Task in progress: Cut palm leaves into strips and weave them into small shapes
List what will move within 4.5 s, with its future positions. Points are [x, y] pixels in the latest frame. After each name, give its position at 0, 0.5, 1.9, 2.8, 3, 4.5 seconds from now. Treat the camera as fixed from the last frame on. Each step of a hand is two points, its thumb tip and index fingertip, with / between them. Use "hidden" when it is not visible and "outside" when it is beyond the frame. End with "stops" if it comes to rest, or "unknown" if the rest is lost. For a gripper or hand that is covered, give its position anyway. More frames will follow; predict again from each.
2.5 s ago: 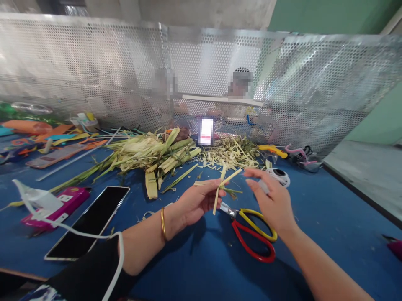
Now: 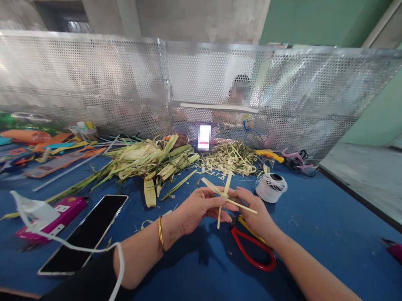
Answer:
small woven palm-strip cross: [224, 196] [218, 197] [223, 203] [226, 203] [233, 212] [222, 211]
left hand: [230, 196]/[234, 196] [226, 193]/[225, 196] [230, 203]/[229, 202] [230, 210]/[237, 204] [230, 218]/[240, 210] [233, 204]/[230, 215]
right hand: [232, 200]/[223, 200] [231, 199]/[229, 205] [224, 223]/[221, 229] [233, 194]/[230, 194] [233, 195]/[235, 206] [230, 198]/[228, 199]

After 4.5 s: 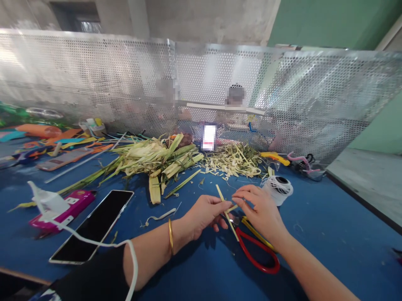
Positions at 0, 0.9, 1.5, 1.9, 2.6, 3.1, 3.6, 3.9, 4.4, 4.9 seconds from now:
small woven palm-strip cross: [226, 211] [227, 209] [228, 204] [230, 201] [221, 192] [228, 200] [230, 203] [227, 198] [229, 202] [229, 205]
left hand: [238, 204]/[235, 215] [232, 205]/[236, 211] [235, 204]/[235, 199] [236, 207]/[236, 200] [224, 194]/[222, 188] [235, 204]/[235, 204] [238, 208]/[237, 204] [229, 200]/[230, 198] [232, 205]/[228, 200] [230, 208]/[227, 204]
right hand: [235, 198]/[232, 199] [235, 205]/[232, 208] [229, 211]/[224, 210] [228, 211]/[224, 215] [234, 203]/[232, 203] [236, 202]/[232, 206] [235, 199]/[237, 208] [237, 201]/[236, 204] [236, 199]/[237, 201] [234, 206]/[233, 211]

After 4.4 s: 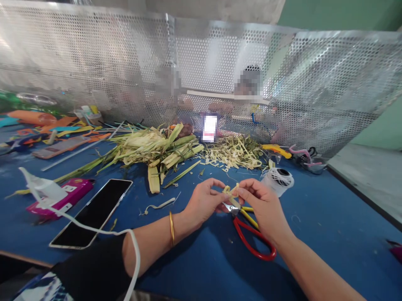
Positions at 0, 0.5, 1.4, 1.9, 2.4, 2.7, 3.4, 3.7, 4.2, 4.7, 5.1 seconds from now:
small woven palm-strip cross: [229, 193] [229, 196] [232, 208] [238, 209] [233, 206] [229, 201] [224, 190] [224, 189] [220, 185] [223, 188] [226, 198]
left hand: [231, 196]/[228, 191] [229, 199]/[226, 195] [229, 210]/[229, 206] [244, 214]/[241, 218] [240, 204]/[235, 212] [237, 199]/[231, 207] [229, 195]/[227, 201] [233, 192]/[227, 198] [227, 178]/[225, 188] [227, 187]/[225, 190] [236, 191]/[228, 201]
right hand: [236, 190]/[236, 192] [233, 197]/[232, 201] [230, 196]/[231, 203] [235, 188]/[236, 196] [234, 189]/[232, 195] [235, 190]/[236, 198] [223, 206]/[216, 202] [227, 204]/[219, 201] [232, 198]/[230, 192] [232, 194]/[240, 210] [233, 187]/[235, 197]

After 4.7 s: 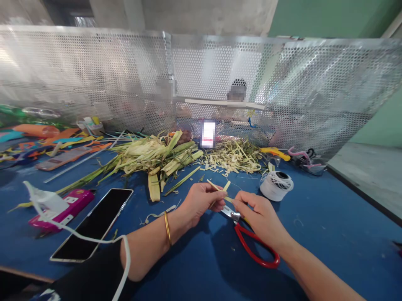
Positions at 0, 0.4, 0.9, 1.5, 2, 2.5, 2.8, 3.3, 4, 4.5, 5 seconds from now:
small woven palm-strip cross: [223, 194] [226, 204] [231, 222] [226, 189] [224, 194] [223, 196] [223, 196] [224, 203] [230, 208] [233, 211] [233, 214]
left hand: [227, 193]/[225, 195] [236, 196]/[228, 206] [244, 216]/[235, 226] [233, 192]/[231, 192] [233, 197]/[230, 192] [233, 193]/[229, 195] [232, 193]/[229, 197] [233, 199]/[231, 206] [241, 207]/[235, 214] [240, 209]/[235, 215] [243, 214]/[235, 225]
right hand: [232, 199]/[240, 215] [232, 193]/[235, 202] [229, 201]/[229, 205] [224, 205]/[223, 211] [223, 209]/[232, 223] [230, 199]/[234, 212] [231, 198]/[236, 212] [231, 197]/[231, 203] [235, 194]/[237, 205] [235, 194]/[238, 206] [230, 199]/[231, 206]

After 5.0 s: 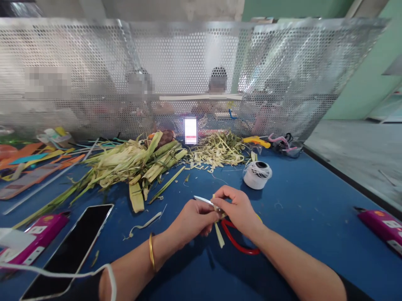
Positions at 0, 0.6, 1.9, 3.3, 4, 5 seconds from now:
small woven palm-strip cross: [215, 214] [208, 206] [208, 203] [206, 194] [216, 193] [209, 206]
left hand: [224, 214]/[218, 225] [215, 199]/[206, 210] [211, 195]/[212, 204] [206, 191]/[209, 194] [208, 188]/[211, 200] [216, 198]/[217, 209]
right hand: [212, 200]/[214, 206] [214, 198]/[213, 203] [213, 195]/[215, 203] [214, 198]/[215, 205] [215, 190]/[217, 195] [214, 193]/[216, 201]

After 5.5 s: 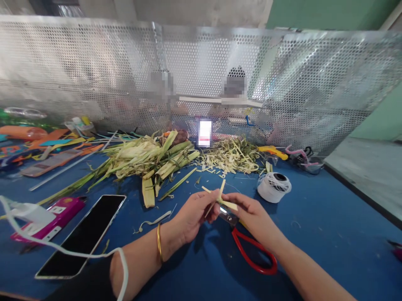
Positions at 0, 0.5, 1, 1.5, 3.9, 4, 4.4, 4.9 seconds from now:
small woven palm-strip cross: [219, 199] [216, 195] [223, 203] [229, 220] [196, 187] stops
short wide palm leaf piece: [269, 167] [269, 167] [269, 167] [269, 167] [286, 164] [298, 159] [269, 159] [228, 194]
left hand: [223, 192]/[227, 204] [218, 189]/[222, 197] [227, 200]/[224, 210] [235, 212]/[228, 228] [243, 209]/[246, 209] [245, 205]/[247, 205] [243, 185]/[243, 187] [227, 189]/[229, 194]
right hand: [228, 201]/[222, 203] [229, 206]/[227, 202] [230, 200]/[227, 199] [234, 198]/[232, 206] [285, 165]/[290, 162] [297, 166]/[300, 164] [281, 169]/[276, 168] [233, 192]/[234, 201]

